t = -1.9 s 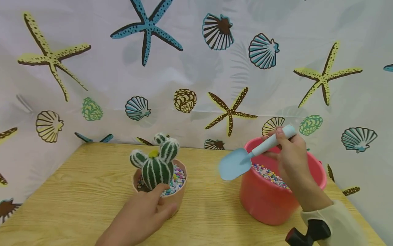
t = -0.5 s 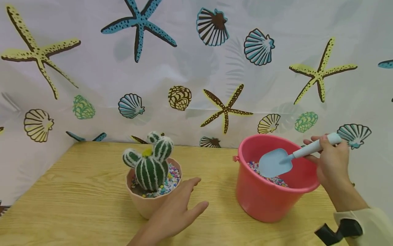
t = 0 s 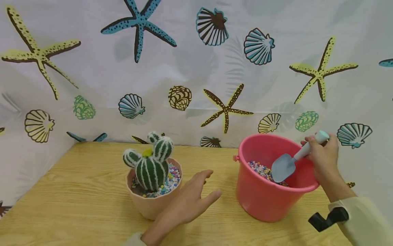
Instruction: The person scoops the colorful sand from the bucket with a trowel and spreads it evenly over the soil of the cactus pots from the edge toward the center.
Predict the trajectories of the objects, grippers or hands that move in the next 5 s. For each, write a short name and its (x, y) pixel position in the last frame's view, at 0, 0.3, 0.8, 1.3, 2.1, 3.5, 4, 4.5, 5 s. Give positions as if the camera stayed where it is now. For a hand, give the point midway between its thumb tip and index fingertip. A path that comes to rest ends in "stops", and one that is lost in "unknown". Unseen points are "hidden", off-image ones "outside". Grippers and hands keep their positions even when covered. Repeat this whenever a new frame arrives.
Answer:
light blue plastic trowel: (294, 159) (293, 158) (288, 159) (288, 159) (287, 160) (279, 161) (288, 156) (285, 163) (275, 161)
left hand: (206, 173) (208, 171) (214, 168) (217, 162) (234, 156) stops
right hand: (291, 132) (287, 131) (279, 133) (280, 137) (279, 136) (274, 134) (283, 132) (280, 135) (271, 133)

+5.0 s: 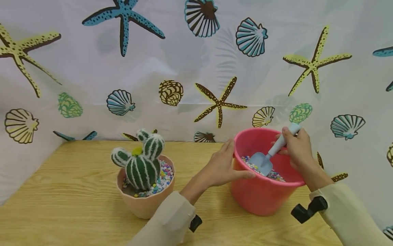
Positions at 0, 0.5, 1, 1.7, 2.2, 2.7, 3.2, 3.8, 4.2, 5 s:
light blue plastic trowel: (269, 156) (269, 153) (271, 150) (277, 148) (276, 147) (276, 144) (271, 144) (268, 144) (258, 149) (236, 154)
left hand: (230, 151) (230, 151) (230, 151) (230, 151) (230, 151) (229, 152) (225, 154) (207, 153) (193, 158) (164, 171)
right hand: (265, 128) (271, 128) (276, 127) (283, 126) (283, 127) (285, 127) (281, 127) (280, 129) (271, 131) (250, 133)

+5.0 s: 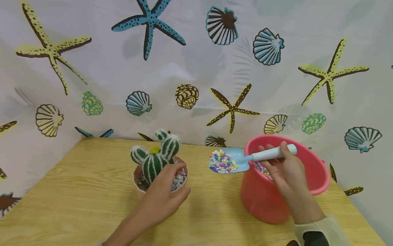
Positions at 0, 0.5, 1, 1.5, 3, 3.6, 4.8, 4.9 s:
light blue plastic trowel: (249, 158) (235, 157) (225, 158) (221, 159) (214, 160) (214, 160) (210, 161) (209, 161)
left hand: (180, 170) (163, 178) (147, 179) (139, 173) (144, 172) (147, 171) (145, 170) (145, 169)
right hand: (264, 138) (249, 137) (238, 136) (235, 137) (229, 138) (228, 137) (223, 138) (223, 137)

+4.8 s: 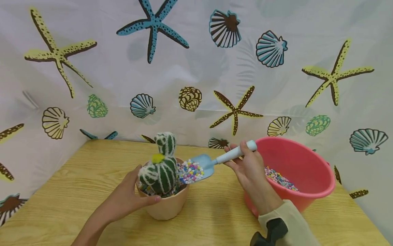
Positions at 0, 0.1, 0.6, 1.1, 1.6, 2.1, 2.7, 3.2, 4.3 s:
light blue plastic trowel: (214, 163) (213, 163) (210, 164) (209, 164) (206, 164) (210, 156) (206, 157) (204, 158) (237, 150)
left hand: (149, 172) (149, 171) (148, 172) (148, 172) (146, 175) (146, 176) (147, 174) (145, 175) (159, 198)
right hand: (227, 139) (227, 139) (221, 140) (218, 139) (214, 137) (214, 129) (207, 132) (207, 133) (246, 125)

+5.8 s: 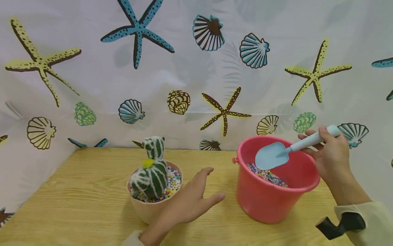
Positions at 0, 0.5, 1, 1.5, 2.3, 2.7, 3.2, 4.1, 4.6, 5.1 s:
light blue plastic trowel: (288, 150) (293, 155) (293, 158) (289, 161) (271, 157) (272, 161) (279, 154) (281, 149) (281, 150) (276, 152)
left hand: (207, 173) (216, 161) (229, 154) (237, 156) (236, 156) (237, 155) (236, 156) (235, 157) (223, 164) (213, 173)
right hand: (297, 125) (292, 129) (282, 132) (274, 138) (267, 133) (270, 135) (281, 135) (286, 132) (286, 133) (285, 136)

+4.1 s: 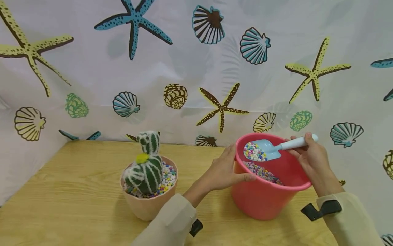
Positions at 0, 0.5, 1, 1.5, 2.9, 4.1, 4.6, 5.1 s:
light blue plastic trowel: (278, 148) (277, 148) (273, 150) (267, 154) (239, 159) (220, 162) (218, 160) (215, 160)
left hand: (232, 154) (219, 161) (209, 170) (198, 180) (152, 201) (128, 174) (130, 175) (134, 173)
right hand: (283, 130) (284, 131) (283, 134) (278, 136) (253, 139) (234, 140) (234, 139) (229, 139)

